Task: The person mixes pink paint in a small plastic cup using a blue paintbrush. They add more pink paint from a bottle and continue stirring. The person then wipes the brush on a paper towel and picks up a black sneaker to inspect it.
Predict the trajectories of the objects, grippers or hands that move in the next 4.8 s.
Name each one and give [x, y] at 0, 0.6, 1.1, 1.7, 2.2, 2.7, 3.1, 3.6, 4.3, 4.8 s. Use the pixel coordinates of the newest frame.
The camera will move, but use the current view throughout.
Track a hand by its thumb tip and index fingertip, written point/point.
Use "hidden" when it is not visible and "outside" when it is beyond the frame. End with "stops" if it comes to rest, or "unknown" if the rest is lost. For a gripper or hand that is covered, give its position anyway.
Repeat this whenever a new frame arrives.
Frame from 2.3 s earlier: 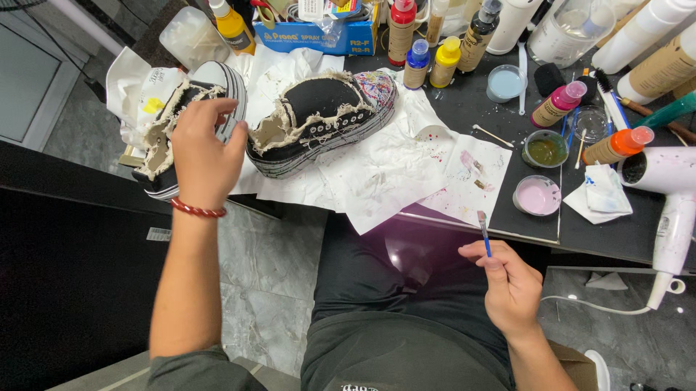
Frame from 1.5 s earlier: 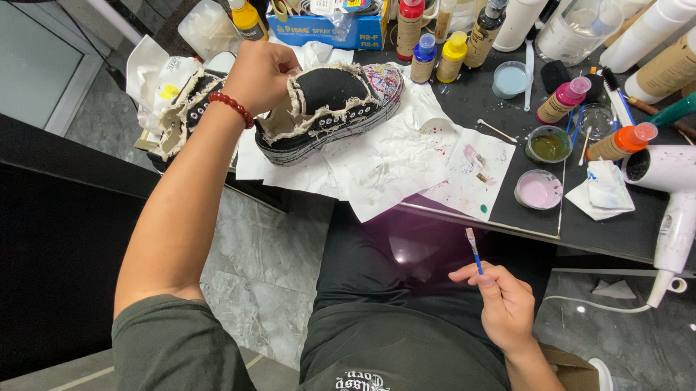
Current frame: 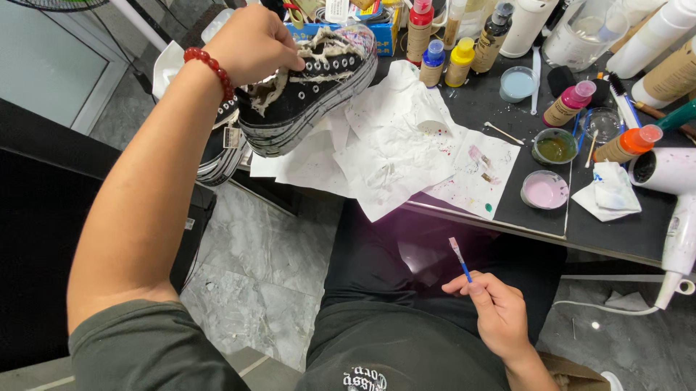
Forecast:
black sneaker with paint-splattered toe: [308, 89] [317, 64] [313, 60] [308, 66] [350, 108] [342, 100] stops
blue paintbrush: [463, 266] [461, 204] [394, 61] [411, 99] [478, 121] [621, 193] [605, 175] [577, 184] [593, 189] [460, 222]
left hand: [298, 62]/[289, 60] [307, 8]/[297, 18] [300, 7]/[287, 4] [284, 13]/[274, 11] [337, 57]/[327, 59] [329, 101]/[322, 94] [357, 188]/[350, 193] [446, 193]/[440, 190] [467, 195]/[456, 199] [424, 230]/[427, 213]
right hand: [471, 280]/[455, 285] [467, 215]/[446, 205] [408, 85]/[386, 96] [423, 113]/[414, 128] [486, 135]/[468, 161] [648, 220]/[651, 203] [648, 180]/[648, 180] [608, 182]/[617, 185] [632, 198]/[643, 203] [479, 229]/[481, 226]

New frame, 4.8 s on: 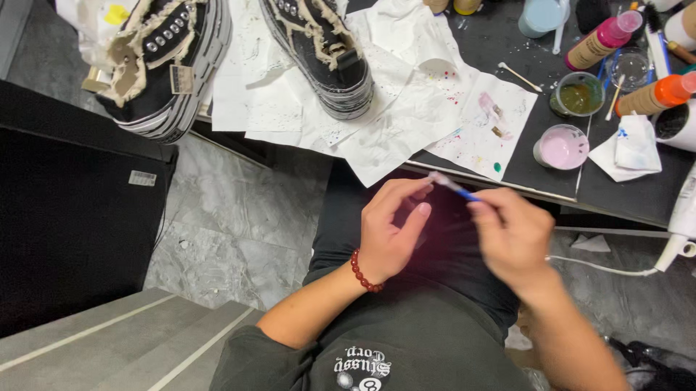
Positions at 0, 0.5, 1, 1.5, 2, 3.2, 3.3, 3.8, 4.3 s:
blue paintbrush: [461, 192] [374, 166] [381, 169] [380, 160] [386, 164] [379, 160] [382, 161] [374, 141] [355, 169]
left hand: [422, 205]/[426, 186] [386, 194]/[370, 164] [373, 191]/[362, 164] [390, 212]/[377, 187] [387, 184]/[377, 152] [383, 185]/[372, 150] [383, 183]/[371, 147] [361, 196]/[355, 183] [353, 189]/[341, 155]
right hand: [481, 201]/[484, 197] [381, 174]/[384, 168] [386, 182]/[388, 183] [386, 175]/[387, 179] [388, 179]/[389, 184] [386, 176]/[386, 181] [385, 177]/[385, 181] [378, 161]/[382, 164] [363, 177]/[366, 176]

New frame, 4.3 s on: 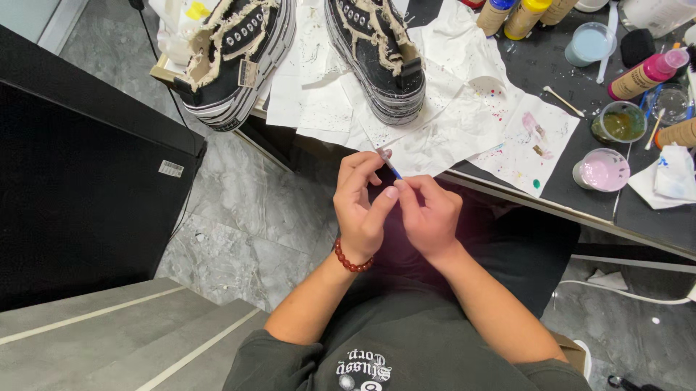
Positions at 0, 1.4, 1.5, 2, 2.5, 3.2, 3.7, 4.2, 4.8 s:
blue paintbrush: [393, 171] [421, 160] [421, 142] [428, 165] [428, 150] [415, 157] [396, 146] [492, 207] [530, 243]
left hand: [394, 188]/[385, 155] [437, 180]/[423, 151] [443, 193]/[429, 169] [429, 177]/[425, 153] [441, 189]/[433, 169] [429, 204]/[422, 189] [412, 191]/[397, 170] [346, 120]/[337, 120] [366, 16]/[373, 8]
right hand: [400, 179]/[402, 179] [429, 167]/[420, 174] [432, 163]/[422, 172] [435, 177]/[426, 185] [436, 168]/[425, 177] [426, 169]/[418, 174] [406, 157]/[404, 166] [494, 219]/[481, 220] [533, 256]/[517, 256]

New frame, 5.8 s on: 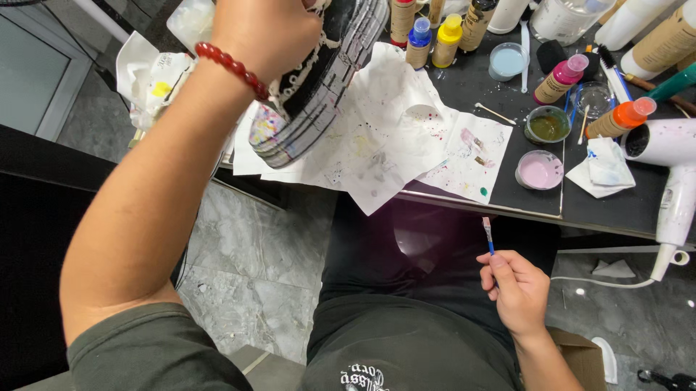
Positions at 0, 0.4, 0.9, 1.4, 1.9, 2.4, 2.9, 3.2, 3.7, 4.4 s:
black sneaker with paint-splattered toe: [324, 76] [354, 105] [362, 99] stops
blue paintbrush: [490, 243] [490, 247] [639, 206] [570, 150] [564, 150] [580, 150] [570, 187] [408, 215] [387, 210] [384, 202]
left hand: [297, 11]/[301, 10] [351, 51]/[345, 47] [305, 128]/[300, 125] [311, 225]/[306, 216] [318, 225]/[314, 216] [320, 225]/[316, 215] [377, 231]/[376, 221] [401, 219]/[398, 199] [385, 211]/[379, 196] [386, 211]/[379, 196]
right hand: [495, 256]/[480, 259] [495, 259]/[480, 262] [670, 226]/[667, 215] [606, 147]/[612, 145] [606, 148]/[612, 152] [630, 150]/[623, 147] [578, 202]/[578, 197] [415, 234]/[409, 227] [387, 226]/[392, 232] [391, 220]/[388, 222]

